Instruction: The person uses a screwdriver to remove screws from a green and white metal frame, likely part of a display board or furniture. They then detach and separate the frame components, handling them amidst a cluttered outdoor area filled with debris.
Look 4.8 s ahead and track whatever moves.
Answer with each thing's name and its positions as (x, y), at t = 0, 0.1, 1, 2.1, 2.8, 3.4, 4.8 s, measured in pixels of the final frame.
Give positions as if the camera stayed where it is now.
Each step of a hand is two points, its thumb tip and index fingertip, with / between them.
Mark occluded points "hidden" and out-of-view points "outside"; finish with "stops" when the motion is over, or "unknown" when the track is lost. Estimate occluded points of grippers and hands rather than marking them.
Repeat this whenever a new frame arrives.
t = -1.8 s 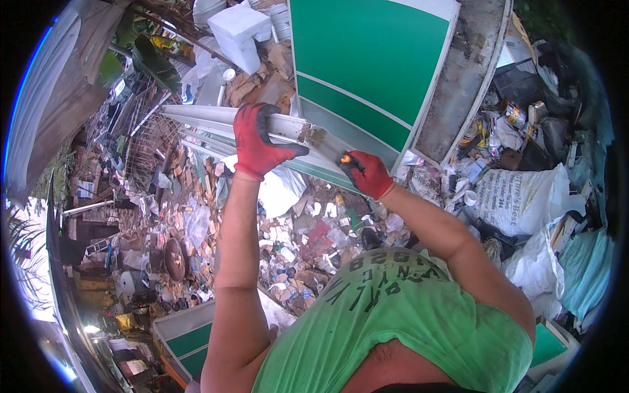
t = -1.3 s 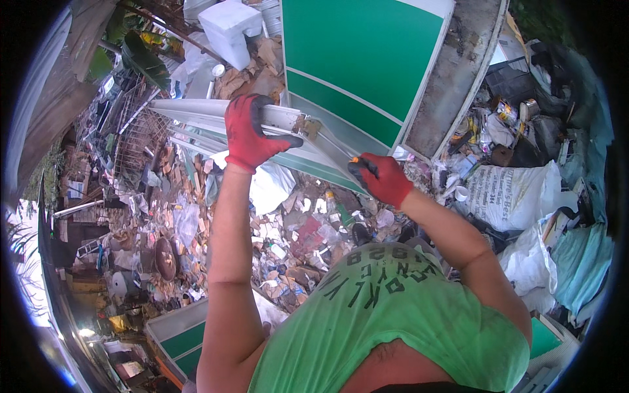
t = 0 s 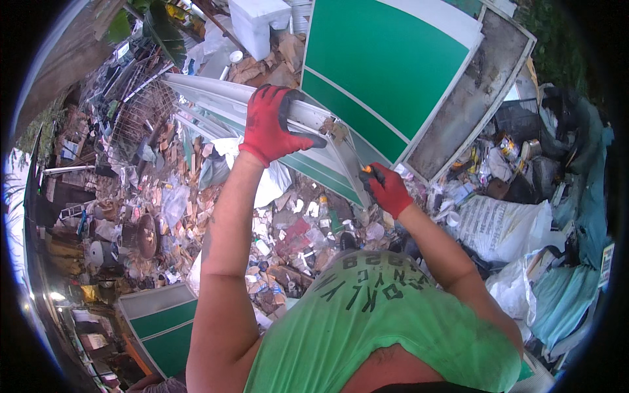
green and white metal-framed panel: (290, 149) (289, 157) (271, 133) (243, 129) (242, 136) (244, 138) (280, 151)
orange and black screwdriver: (367, 169) (374, 174) (373, 138) hidden (410, 165) (385, 160) (349, 246)
left hand: (315, 142)/(295, 92) (316, 142)/(298, 91) (305, 129)/(318, 95) (248, 112)/(248, 78) (247, 124)/(243, 91) (254, 114)/(248, 77) (211, 109)/(216, 84)
right hand: (364, 179)/(367, 171) (373, 184)/(372, 172) (340, 160)/(366, 132) (381, 166)/(403, 148) (384, 176)/(400, 162) (367, 163)/(378, 149) (341, 260)/(355, 252)

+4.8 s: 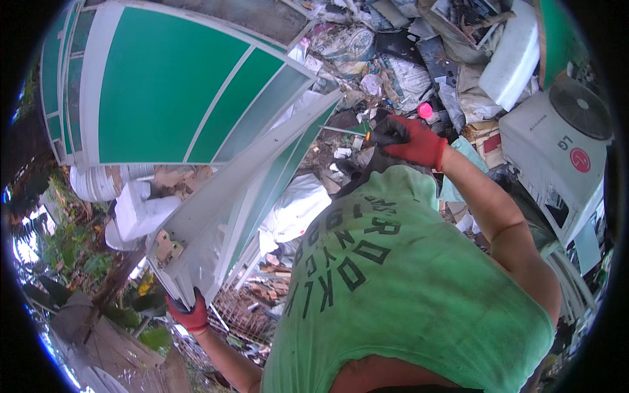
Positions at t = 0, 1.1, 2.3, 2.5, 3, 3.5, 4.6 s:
green and white metal-framed panel: (246, 211) (234, 223) (204, 229) (203, 222) (202, 216) stops
orange and black screwdriver: (367, 137) (324, 116) (316, 105) (318, 106) (315, 102) (302, 95) (303, 96)
left hand: (195, 290)/(170, 283) (200, 293)/(178, 285) (218, 243)/(150, 232) (222, 248)/(156, 235) (216, 247)/(161, 235) (212, 247)/(155, 233) (209, 245)/(153, 233)
right hand: (387, 152)/(378, 128) (348, 111)/(334, 106) (336, 100)/(324, 100) (337, 97)/(326, 98) (332, 92)/(324, 93) (323, 87)/(308, 92) (313, 95)/(319, 88)

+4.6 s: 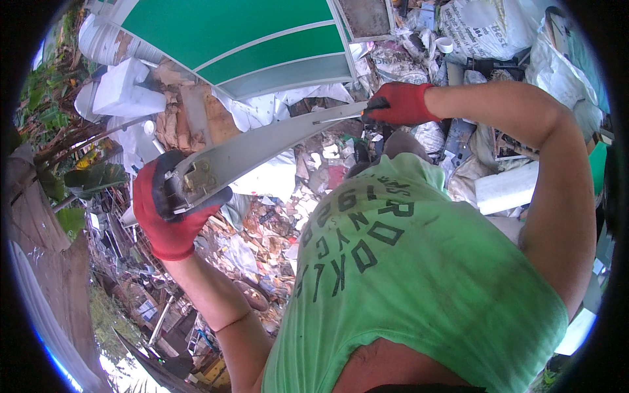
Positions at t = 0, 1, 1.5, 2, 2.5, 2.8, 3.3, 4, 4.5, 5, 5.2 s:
green and white metal-framed panel: (228, 164) (219, 151) (220, 147) (221, 148) (224, 144) (230, 149) (223, 162) (211, 144) (208, 129) stops
orange and black screwdriver: (362, 113) (359, 106) (359, 107) (357, 102) (360, 108) (361, 105) (359, 107) (355, 109) (348, 102) (351, 90) (350, 100)
left hand: (223, 196)/(169, 155) (218, 179)/(165, 135) (215, 177)/(165, 138) (217, 183)/(165, 141) (212, 176)/(153, 136) (216, 176)/(164, 132) (225, 176)/(171, 140) (160, 160)/(164, 136) (142, 113)/(169, 122) stops
right hand: (372, 121)/(376, 115) (379, 107)/(367, 104) (382, 116)/(364, 98) (377, 113)/(353, 101) (381, 116)/(362, 109) (385, 112)/(362, 95) (390, 117)/(358, 103) (374, 118)/(352, 106) (366, 104)/(352, 105) (372, 98)/(343, 86) (363, 98)/(352, 104)

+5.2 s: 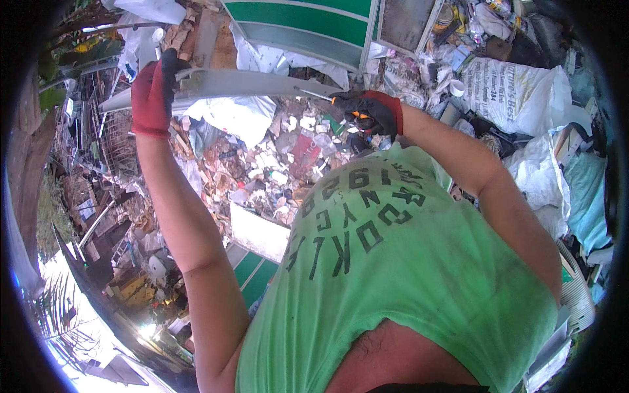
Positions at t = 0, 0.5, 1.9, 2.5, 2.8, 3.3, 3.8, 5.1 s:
green and white metal-framed panel: (211, 84) (213, 87) (211, 104) stops
left hand: (164, 56)/(181, 64) (165, 58)/(181, 66) (164, 79)/(180, 82) stops
right hand: (344, 104)/(334, 103) (345, 106)/(334, 103) (348, 106)/(340, 108) (350, 123)/(340, 100) (351, 121)/(335, 117) (350, 107)/(339, 102) (354, 113)/(341, 96) (348, 117)/(342, 98)

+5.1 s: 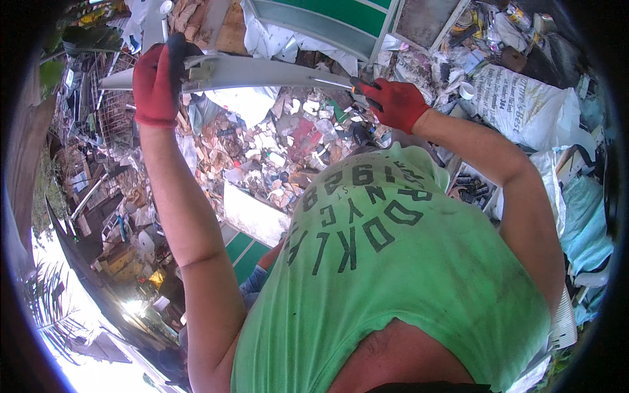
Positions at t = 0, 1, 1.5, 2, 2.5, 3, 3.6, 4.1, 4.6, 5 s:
green and white metal-framed panel: (223, 74) (221, 78) (222, 72) (220, 66) (221, 72) (222, 84) (224, 90) (221, 88) (221, 86) (222, 82)
orange and black screwdriver: (353, 89) (350, 98) (351, 94) (352, 88) (352, 94) (353, 94) (355, 98) (354, 102) (356, 95) (357, 90)
left hand: (171, 41)/(192, 51) (169, 49)/(189, 52) (170, 43)/(191, 49) (167, 40)/(184, 42) (169, 42)/(183, 42) (170, 56)/(189, 57) (171, 61)/(187, 63) (171, 59)/(189, 61) (172, 55)/(192, 60) (170, 48)/(193, 58)
right hand: (362, 106)/(357, 86) (369, 114)/(352, 100) (374, 102)/(356, 96) (369, 98)/(363, 75) (363, 104)/(352, 103) (376, 92)/(364, 88) (368, 110)/(364, 93) (380, 106)/(369, 110) (374, 116)/(374, 94) (397, 86)/(384, 87)

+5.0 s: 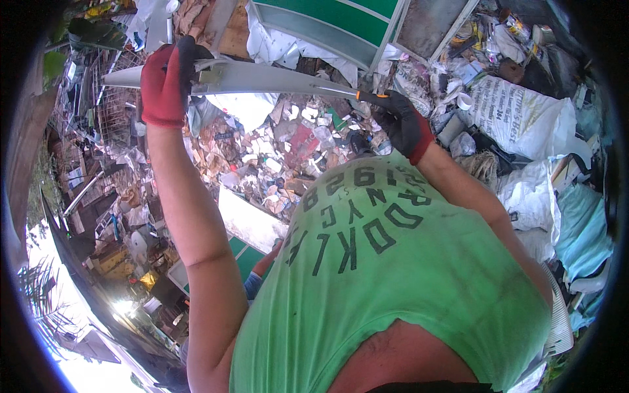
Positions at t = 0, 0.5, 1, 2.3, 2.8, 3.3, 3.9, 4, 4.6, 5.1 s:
green and white metal-framed panel: (228, 79) (229, 77) (232, 71) (223, 73) (190, 109) (184, 113) (174, 112) stops
orange and black screwdriver: (358, 95) (356, 100) (356, 100) (360, 106) (373, 93) (381, 93) (372, 89) (373, 90) (374, 86) (375, 92)
left hand: (180, 41)/(201, 53) (179, 48)/(189, 49) (183, 42)/(193, 44) (188, 41)/(192, 43) (215, 26)/(218, 37) (222, 26)/(227, 37) (218, 24)/(222, 36) (217, 24)/(222, 36) (216, 23)/(222, 35) (213, 28)/(220, 38)
right hand: (397, 93)/(384, 93) (393, 109)/(386, 110) (390, 106)/(380, 111) (385, 118)/(381, 117) (389, 102)/(382, 104) (388, 90)/(384, 100) (380, 96)/(378, 93) (380, 96)/(377, 90) (380, 87)/(378, 82) (378, 86)/(376, 92)

